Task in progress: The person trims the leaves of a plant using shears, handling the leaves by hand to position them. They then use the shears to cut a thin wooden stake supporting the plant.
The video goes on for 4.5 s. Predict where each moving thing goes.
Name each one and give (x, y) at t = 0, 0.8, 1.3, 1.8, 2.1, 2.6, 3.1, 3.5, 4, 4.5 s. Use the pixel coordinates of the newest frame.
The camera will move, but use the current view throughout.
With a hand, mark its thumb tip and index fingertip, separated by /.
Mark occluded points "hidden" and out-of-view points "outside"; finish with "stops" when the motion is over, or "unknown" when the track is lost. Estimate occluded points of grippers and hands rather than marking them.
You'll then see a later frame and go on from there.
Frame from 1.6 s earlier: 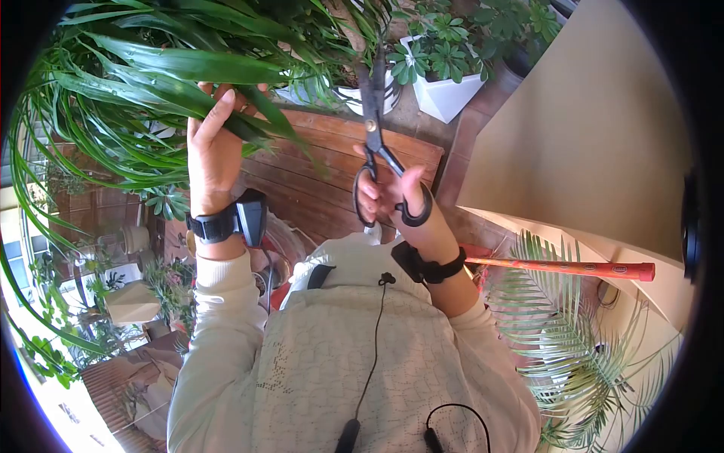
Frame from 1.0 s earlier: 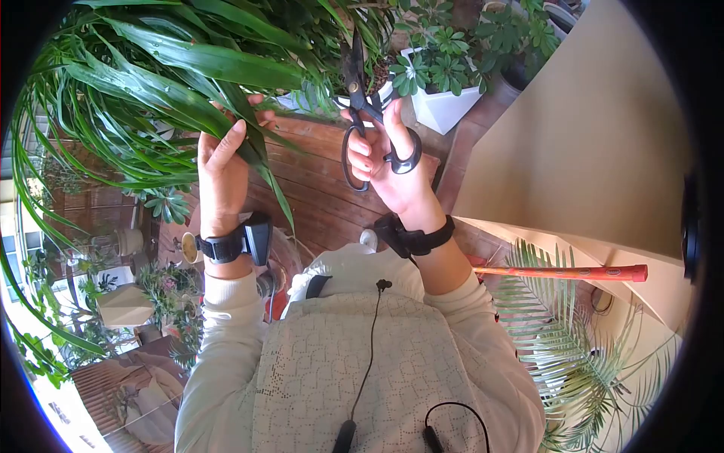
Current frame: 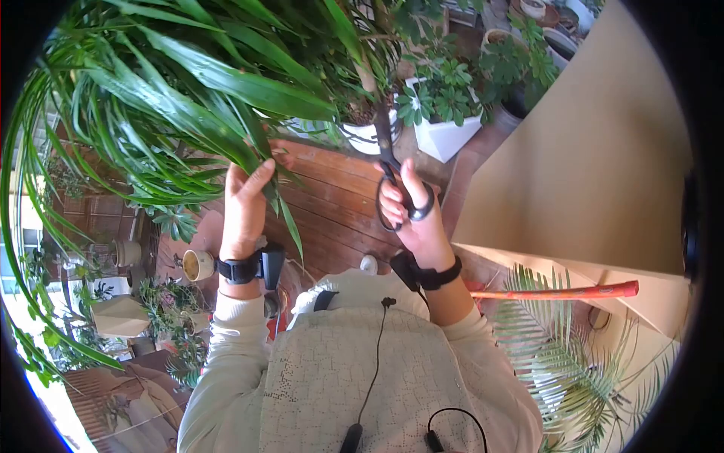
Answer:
large black shears: (388, 159) (382, 176) (402, 178) (385, 181) (375, 180) (365, 174) (353, 174) (355, 171) (329, 112) (347, 107)
left hand: (269, 160)/(267, 135) (338, 184)/(332, 140) (288, 78)/(272, 63) (279, 50)/(272, 24) (272, 53)/(257, 30) (300, 38)/(290, 8) (273, 36)/(278, 4) (222, 77)/(221, 48) (212, 89)/(221, 57) (246, 61)/(251, 34)
right hand: (413, 160)/(377, 168) (389, 195)/(379, 193) (407, 199)/(402, 200) (389, 208)/(384, 193) (381, 206)/(376, 190) (372, 205)/(367, 186) (374, 216)/(353, 182) (384, 231)/(351, 188) (353, 121)/(325, 124) (365, 124)/(342, 121)

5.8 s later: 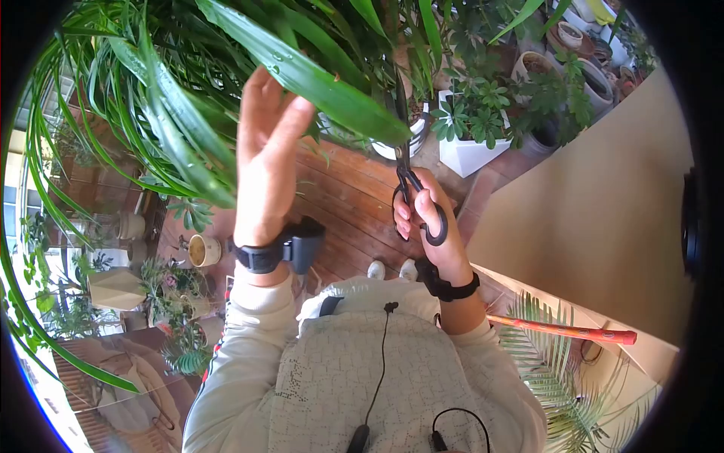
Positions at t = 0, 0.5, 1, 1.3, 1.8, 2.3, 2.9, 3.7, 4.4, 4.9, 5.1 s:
large black shears: (405, 168) (413, 190) (438, 217) (451, 223) (468, 216) (426, 212) (361, 148) (357, 130) (347, 132) (346, 113) (345, 112)
left hand: (300, 95)/(278, 57) (365, 120)/(341, 79) (394, 198)/(388, 169) (442, 207)/(454, 208) (443, 133)/(431, 90) (348, 101)/(300, 78) (322, 116)/(284, 95) (317, 112)/(282, 92) (316, 114)/(283, 92) unknown
right hand: (420, 190)/(397, 174) (433, 219)/(407, 197) (451, 249)/(429, 220) (459, 257)/(439, 227) (476, 245)/(461, 219) (431, 241)/(420, 217) (395, 145)/(357, 164) (391, 129)/(356, 148) (380, 127)/(344, 146) (373, 108)/(352, 131) (370, 109)/(344, 128)

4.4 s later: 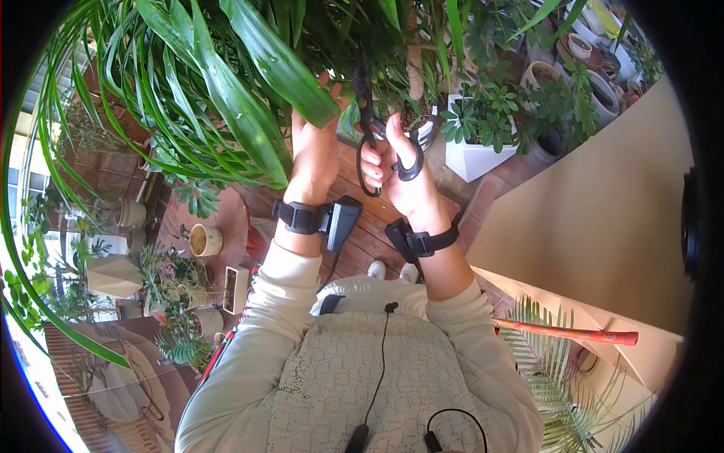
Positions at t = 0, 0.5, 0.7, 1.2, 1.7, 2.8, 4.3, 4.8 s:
large black shears: (368, 118) (367, 99) (367, 99) (374, 112) (381, 113) (368, 101) (416, 103) (415, 98)
right hand: (400, 114)/(363, 132) (394, 96)/(371, 117) (392, 96)/(364, 115) (387, 117)/(379, 133) (415, 110)/(374, 127) (380, 103)/(375, 125) (430, 102)/(408, 116) (435, 93)/(402, 104)

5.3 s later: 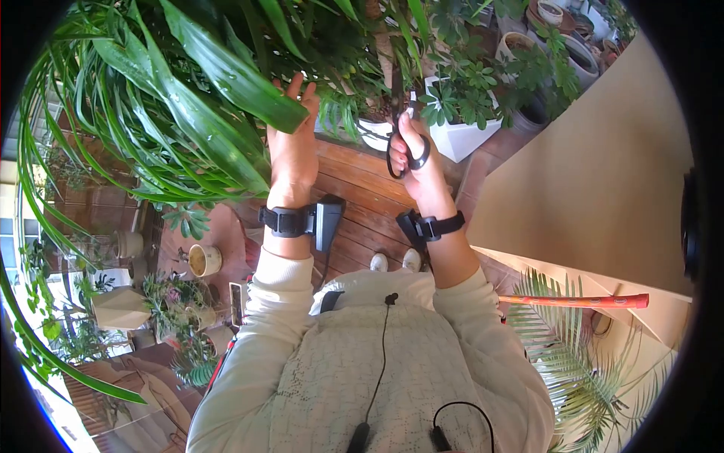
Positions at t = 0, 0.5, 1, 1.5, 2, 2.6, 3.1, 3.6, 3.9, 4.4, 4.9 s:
large black shears: (398, 116) (394, 140) (390, 114) (388, 88) (388, 88) (390, 95) (386, 90) (390, 92) (396, 127) (391, 145) (378, 80)
right hand: (405, 114)/(393, 127) (407, 140)/(392, 157) (408, 116)/(387, 131) (412, 82)/(374, 97) (411, 82)/(373, 96) (416, 92)/(377, 106) (414, 85)/(371, 102) (395, 95)/(381, 104) (401, 130)/(393, 143) (393, 151)/(389, 158) (386, 75)/(375, 95)

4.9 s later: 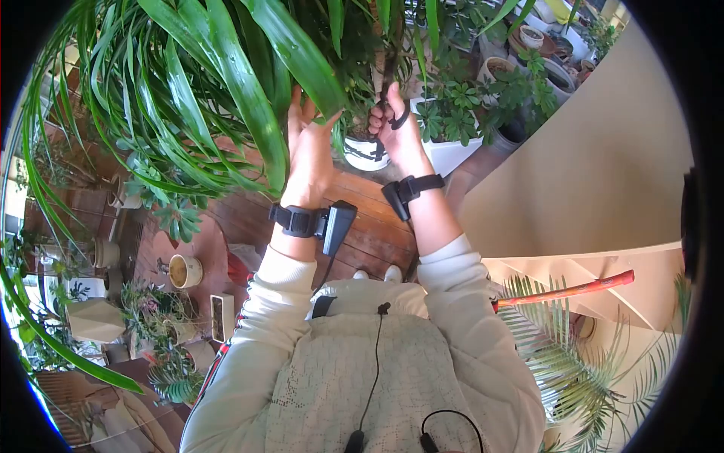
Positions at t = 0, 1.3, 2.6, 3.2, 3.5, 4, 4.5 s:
large black shears: (387, 88) (457, 234) (437, 135) (463, 166) (471, 175) (477, 192) (476, 194)
left hand: (331, 106)/(302, 83) (484, 99)/(459, 56) (438, 115)/(426, 75) (439, 7)/outside outside outside outside
right hand: (396, 84)/(383, 102) (465, 222)/(453, 232) (462, 138)/(425, 139) (482, 173)/(452, 173) (487, 183)/(457, 182) (492, 199)/(465, 198) (493, 201)/(462, 199)

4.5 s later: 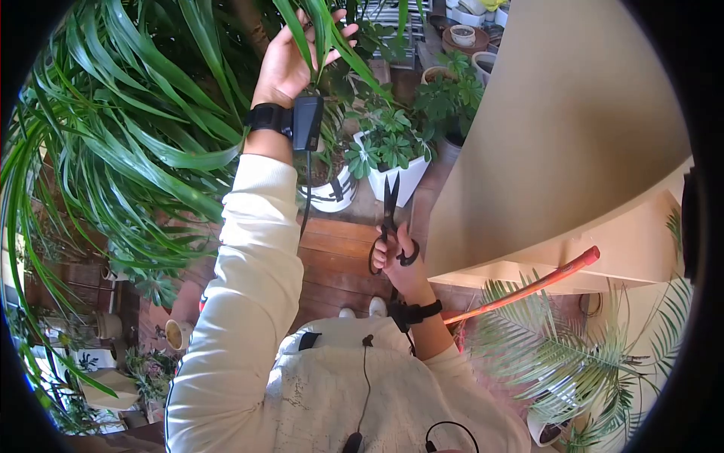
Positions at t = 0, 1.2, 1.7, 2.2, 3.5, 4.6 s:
large black shears: (389, 222) (386, 238) (393, 220) (401, 216) (352, 252) (320, 275)
left hand: (298, 12)/(330, 6) (321, 62)/(339, 48) (323, 63)/(339, 46) (319, 75)/(341, 59) (276, 264)/(279, 253) (116, 315)/(118, 300)
right hand: (407, 224)/(378, 230) (376, 268)/(386, 234) (379, 248)/(392, 216) (384, 239)/(397, 221) (361, 246)/(351, 255) (325, 269)/(323, 279)

